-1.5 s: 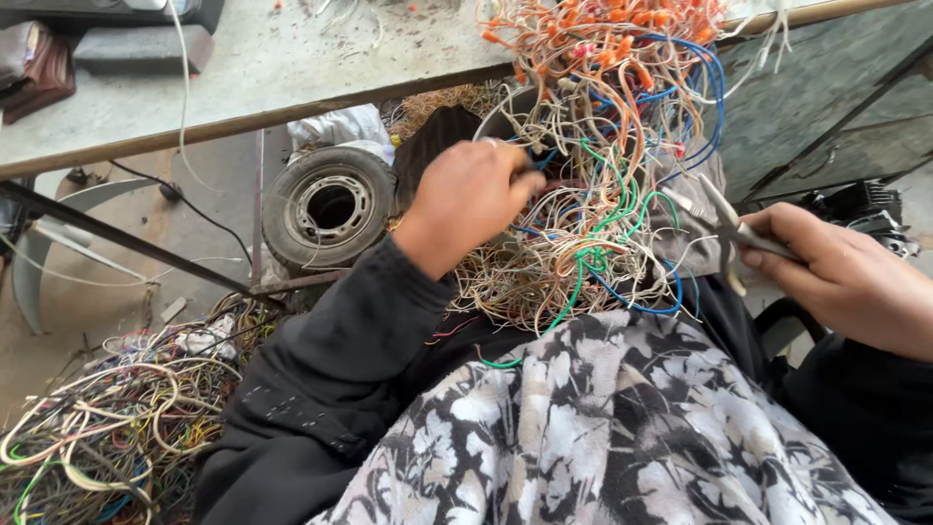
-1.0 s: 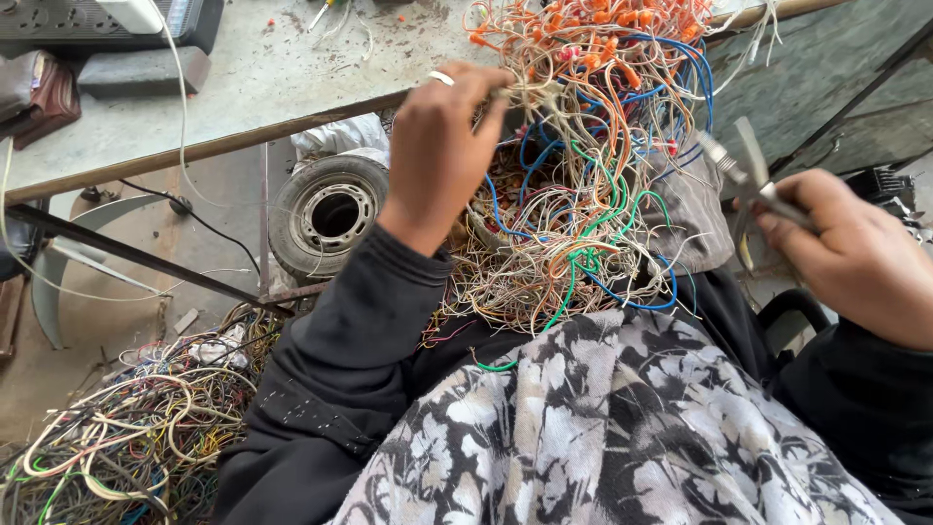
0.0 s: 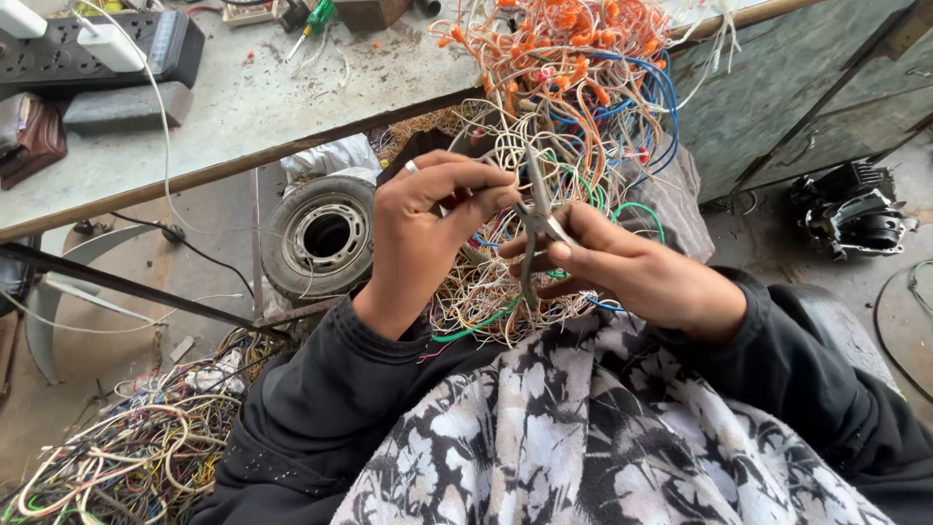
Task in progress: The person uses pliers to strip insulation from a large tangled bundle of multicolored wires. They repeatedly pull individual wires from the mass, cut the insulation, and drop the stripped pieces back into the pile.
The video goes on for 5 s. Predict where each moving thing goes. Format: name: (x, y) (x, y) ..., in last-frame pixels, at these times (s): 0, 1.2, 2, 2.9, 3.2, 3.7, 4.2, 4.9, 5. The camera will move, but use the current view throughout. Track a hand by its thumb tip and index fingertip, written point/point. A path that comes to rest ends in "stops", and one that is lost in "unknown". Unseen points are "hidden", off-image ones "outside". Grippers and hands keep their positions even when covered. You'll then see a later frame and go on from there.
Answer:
metal long-nose pliers: (538, 216) (532, 214) (541, 215) (546, 221) (550, 210) (626, 185) (675, 160) stops
tangled wire bundle with orange caps: (571, 76) (530, 72) (531, 72) (528, 70) (532, 72) (537, 70) (537, 70) (556, 74) (559, 74)
left hand: (511, 195)/(506, 172) (507, 222)/(500, 205) (508, 225)/(506, 210) (510, 230)/(509, 216) (505, 219)/(506, 210) (462, 184)/(457, 177) (441, 179)/(440, 176) (479, 132)/(464, 112) (524, 128)/(514, 105)
right hand: (559, 241)/(521, 228) (543, 234)/(529, 249) (561, 254)/(535, 229) (574, 235)/(556, 254) (584, 225)/(552, 245) (666, 218)/(614, 209) (720, 199)/(677, 216) (725, 196)/(673, 184) (716, 200)/(667, 190)

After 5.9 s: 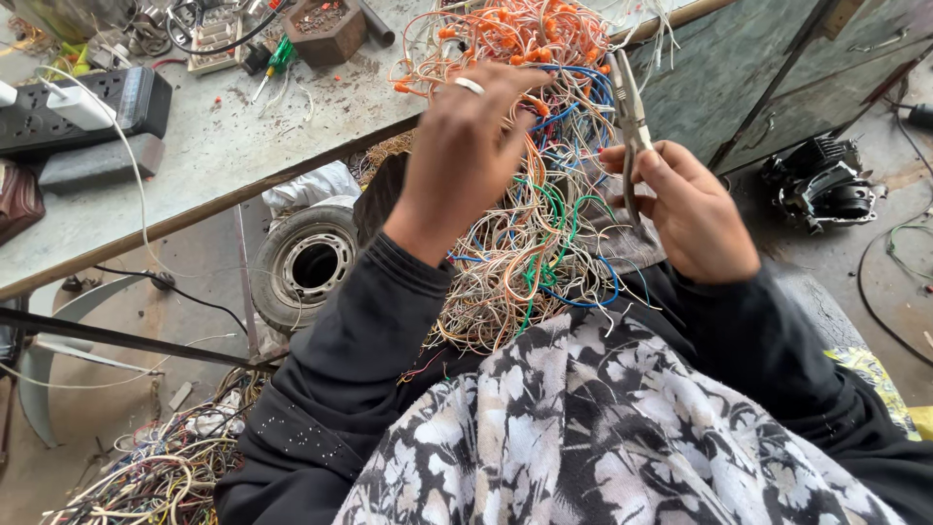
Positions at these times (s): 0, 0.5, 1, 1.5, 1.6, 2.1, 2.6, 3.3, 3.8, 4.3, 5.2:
metal long-nose pliers: (634, 128) (652, 153) (617, 167) (667, 140) (676, 137) (684, 122) (703, 110) (624, 149) (632, 137) (734, 116) (474, 206)
tangled wire bundle with orange caps: (522, 66) (527, 73) (512, 82) (515, 82) (510, 85) (499, 89) (491, 93) (498, 100) (496, 88) (523, 64) (493, 95)
left hand: (525, 115)/(538, 84) (582, 189)/(596, 166) (543, 201)/(543, 178) (519, 203)/(523, 163) (519, 206)/(518, 151) (506, 212)/(506, 184) (486, 211)/(483, 208) (466, 211)/(480, 222) (495, 197)/(503, 178) (529, 120)/(534, 123) (414, 168)/(408, 157)
right hand: (654, 152)/(629, 162) (662, 155)/(646, 160) (626, 166)/(597, 164) (674, 145)/(655, 151) (680, 144)/(665, 150) (687, 136)/(672, 149) (703, 129)/(685, 126) (615, 166)/(599, 174) (636, 150)/(623, 159) (731, 128)/(719, 128) (511, 215)/(469, 216)

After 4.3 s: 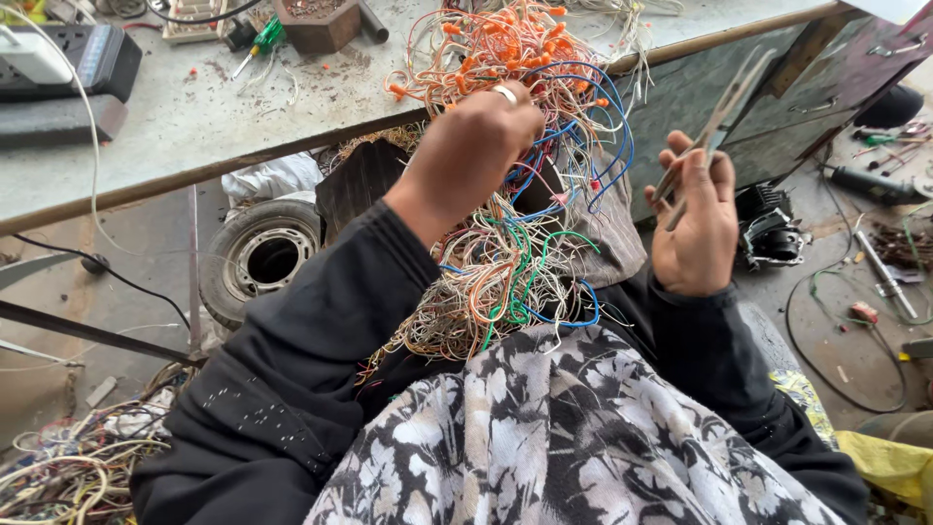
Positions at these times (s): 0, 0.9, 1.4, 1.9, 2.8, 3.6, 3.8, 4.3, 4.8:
metal long-nose pliers: (706, 141) (466, 203) (452, 189) (463, 193) (481, 204) (553, 174) (553, 179) (546, 187) (526, 208)
tangled wire bundle with orange caps: (518, 73) (492, 97) (489, 104) (488, 92) (476, 93) (476, 102) (476, 102) (490, 90) (492, 87)
left hand: (522, 126)/(526, 129) (411, 160)/(405, 148) (423, 189)/(420, 178) (442, 206)/(428, 185) (453, 217)/(446, 206) (407, 194)/(400, 186) (422, 192)/(415, 189) (451, 140)/(455, 121) (468, 129)/(463, 112)
right hand: (702, 152)/(692, 151) (503, 214)/(458, 213) (489, 197)/(446, 200) (488, 212)/(456, 209) (498, 214)/(489, 250) (566, 204)/(549, 190) (570, 203)/(549, 191) (561, 227)/(539, 201) (551, 236)/(519, 216)

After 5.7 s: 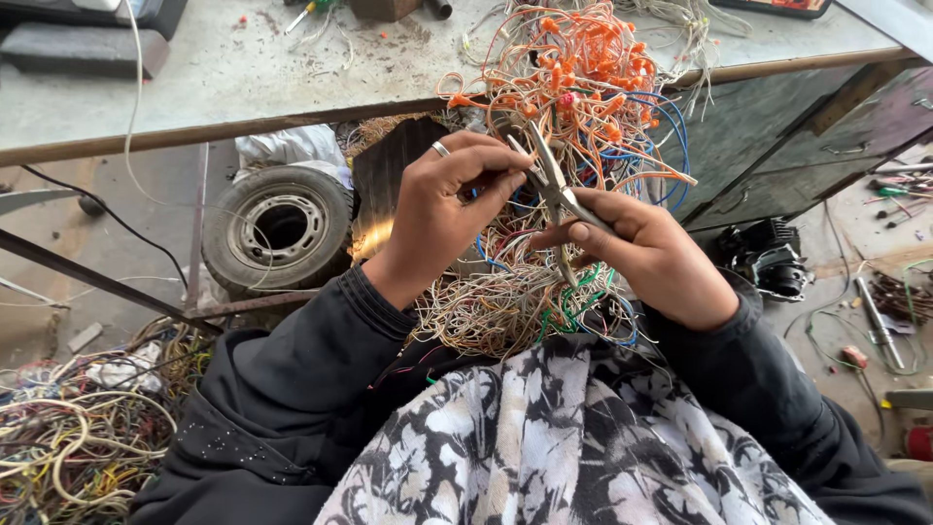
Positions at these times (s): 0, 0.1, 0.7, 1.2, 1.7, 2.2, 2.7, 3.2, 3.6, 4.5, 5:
metal long-nose pliers: (555, 191) (553, 192) (547, 190) (553, 196) (556, 194) (553, 202) (559, 207) (568, 208) (580, 200) (619, 202) (619, 213)
left hand: (517, 177)/(524, 159) (521, 190)/(530, 171) (530, 207)/(535, 187) (535, 204)/(541, 188) (530, 203)/(529, 175) (525, 202)/(527, 191) (529, 214)/(538, 199) (541, 216)/(551, 203) (552, 215)/(569, 201) (508, 158)/(510, 148) (511, 134)/(496, 127)
right hand: (579, 229)/(549, 201) (573, 226)/(546, 197) (559, 239)/(554, 192) (571, 230)/(556, 184) (564, 245)/(565, 196) (570, 247)/(566, 220) (581, 233)/(561, 212) (564, 240)/(554, 234) (590, 232)/(556, 213) (606, 227)/(576, 213) (608, 244)/(576, 218)

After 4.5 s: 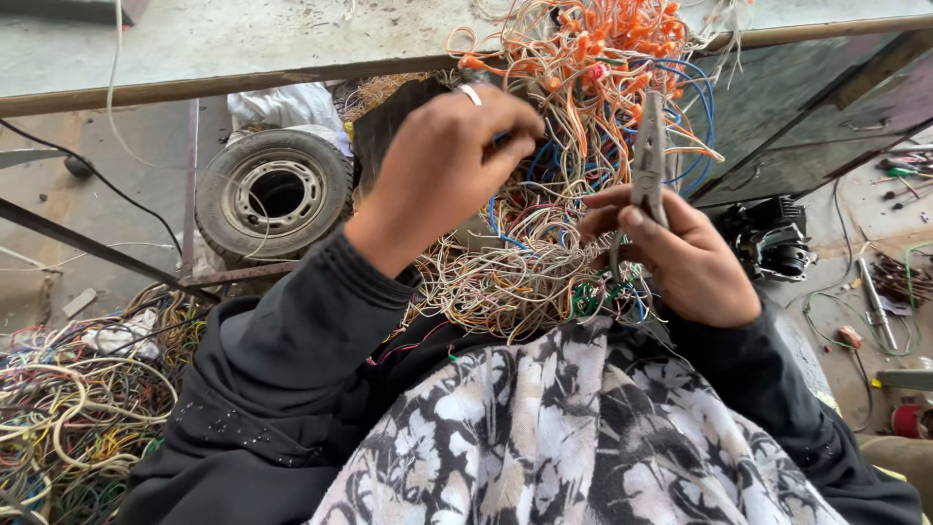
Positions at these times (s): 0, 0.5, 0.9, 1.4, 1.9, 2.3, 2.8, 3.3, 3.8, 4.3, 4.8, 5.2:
metal long-nose pliers: (646, 190) (644, 201) (622, 215) (622, 214) (598, 208) (559, 190) (556, 184) (563, 183) (575, 189) (596, 189) (625, 205) (592, 215)
tangled wire bundle with orange caps: (605, 64) (620, 67) (632, 67) (661, 64) (655, 70) (657, 79) (653, 76) stops
left hand: (530, 138)/(533, 127) (531, 110)/(515, 102) (518, 105)/(510, 88) (520, 93)/(509, 80) (525, 125)/(537, 102) (525, 145)/(529, 132) (536, 178)/(549, 166) (556, 186)/(564, 172) (565, 197)/(571, 179) (553, 178)/(561, 168) (521, 176)/(533, 167) (559, 97)/(570, 85)
right hand: (630, 216)/(597, 200) (630, 234)/(595, 205) (613, 244)/(576, 219) (614, 248)/(578, 222) (593, 244)/(559, 214) (562, 221)/(541, 226) (559, 220)/(537, 218) (560, 212)/(535, 203) (544, 230)/(545, 209) (581, 209)/(568, 221) (603, 234)/(584, 212) (581, 243)/(558, 228)

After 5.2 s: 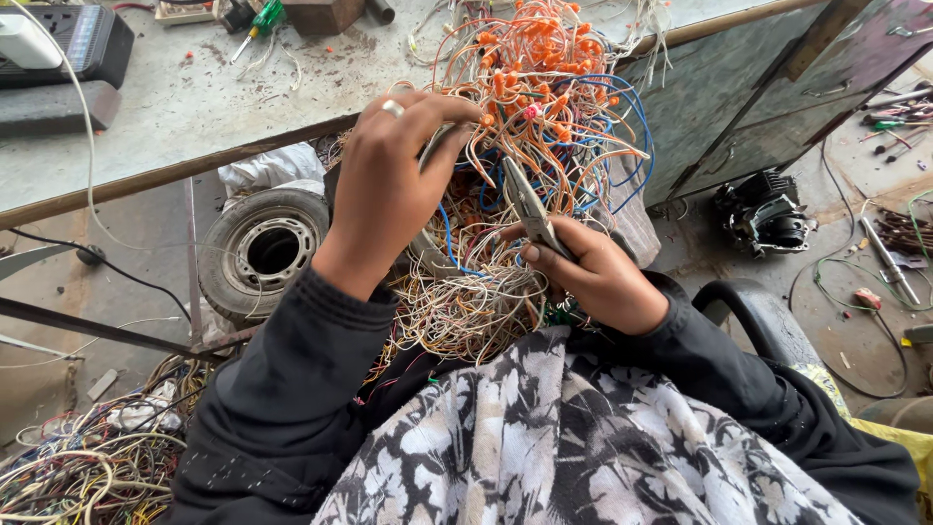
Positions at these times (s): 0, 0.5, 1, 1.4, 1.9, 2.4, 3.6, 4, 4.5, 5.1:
metal long-nose pliers: (535, 225) (532, 225) (533, 229) (536, 228) (533, 232) (543, 229) (556, 232) (561, 220) (582, 193) (527, 219)
tangled wire bundle with orange caps: (542, 88) (544, 83) (550, 86) (527, 89) (535, 89) (528, 90) (525, 93) (526, 92) (521, 95) (532, 92)
left hand: (464, 127)/(469, 115) (481, 132)/(485, 117) (491, 126)/(494, 101) (474, 178)/(475, 155) (501, 206)/(499, 191) (517, 228)/(513, 208) (528, 245)/(525, 229) (526, 250)/(529, 235) (455, 208)/(451, 200) (441, 184)/(427, 156)
right hand: (527, 253)/(508, 242) (525, 252)/(503, 238) (527, 253)/(503, 237) (533, 254)/(506, 224) (529, 260)/(520, 253) (537, 260)/(524, 229) (529, 285)/(519, 250) (528, 269)/(529, 256) (561, 225)/(566, 199) (544, 257)/(539, 231)

